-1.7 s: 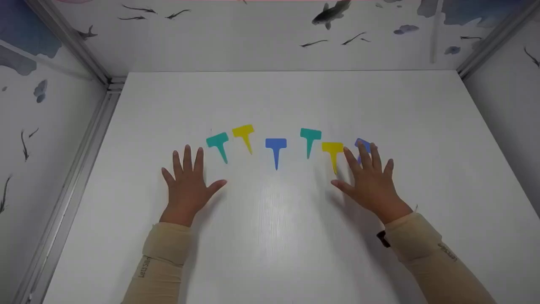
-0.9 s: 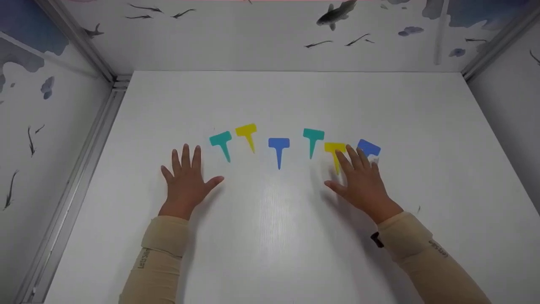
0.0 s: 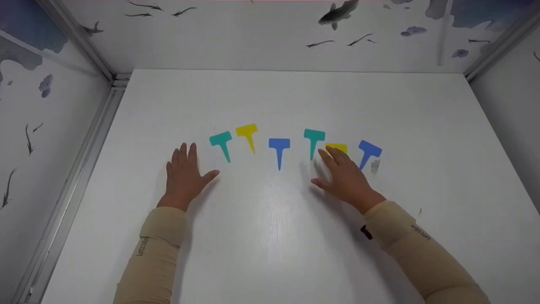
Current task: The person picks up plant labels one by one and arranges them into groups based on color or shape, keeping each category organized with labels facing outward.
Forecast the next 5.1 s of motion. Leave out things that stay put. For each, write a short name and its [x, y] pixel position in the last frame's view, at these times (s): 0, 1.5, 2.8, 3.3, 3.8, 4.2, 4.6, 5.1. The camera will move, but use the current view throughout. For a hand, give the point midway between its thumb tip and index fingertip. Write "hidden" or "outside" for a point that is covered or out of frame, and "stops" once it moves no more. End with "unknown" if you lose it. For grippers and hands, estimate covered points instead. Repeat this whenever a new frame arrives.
left hand: [210, 159] [214, 151] [218, 145] [219, 145] [222, 147] stops
right hand: [319, 166] [292, 160] [284, 158] [282, 157] unknown

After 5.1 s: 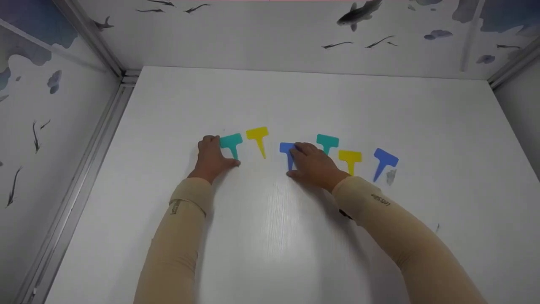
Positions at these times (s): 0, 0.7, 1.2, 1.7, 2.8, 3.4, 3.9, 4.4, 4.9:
teal T-shaped plant label: [232, 145] [233, 146] [233, 145] [235, 145] [235, 146] [230, 148] [228, 152] [224, 158] [224, 164]
left hand: [234, 150] [235, 150] [235, 149] [237, 148] [237, 147] [233, 149] [230, 153] [226, 158] [226, 165]

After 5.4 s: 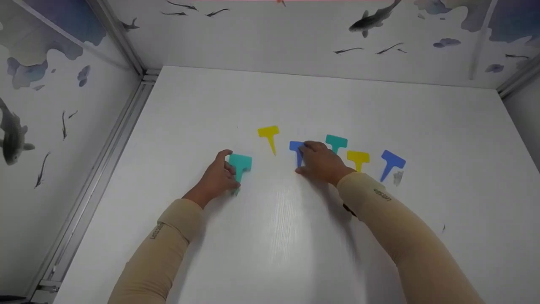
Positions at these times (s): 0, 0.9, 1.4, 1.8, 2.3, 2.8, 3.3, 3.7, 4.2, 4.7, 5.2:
teal T-shaped plant label: [240, 167] [241, 178] [245, 181] [244, 179] stops
left hand: [241, 169] [242, 180] [247, 183] [245, 181] [244, 180] stops

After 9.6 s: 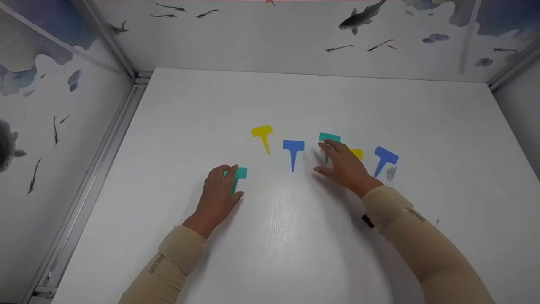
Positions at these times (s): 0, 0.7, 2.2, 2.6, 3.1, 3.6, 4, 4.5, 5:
left hand: [245, 180] [239, 190] stops
right hand: [320, 157] [325, 153] [334, 140] [337, 140] [336, 143] stops

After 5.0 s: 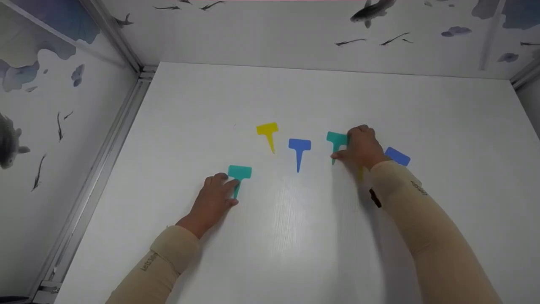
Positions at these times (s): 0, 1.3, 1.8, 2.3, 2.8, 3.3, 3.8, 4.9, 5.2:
teal T-shaped plant label: [337, 144] [337, 141] [337, 140] [339, 139] [339, 139] [339, 139] [340, 143] [329, 157] [324, 160]
right hand: [343, 146] [344, 144] [344, 142] [346, 138] [346, 138] [347, 137] [348, 141] [338, 155] [333, 159]

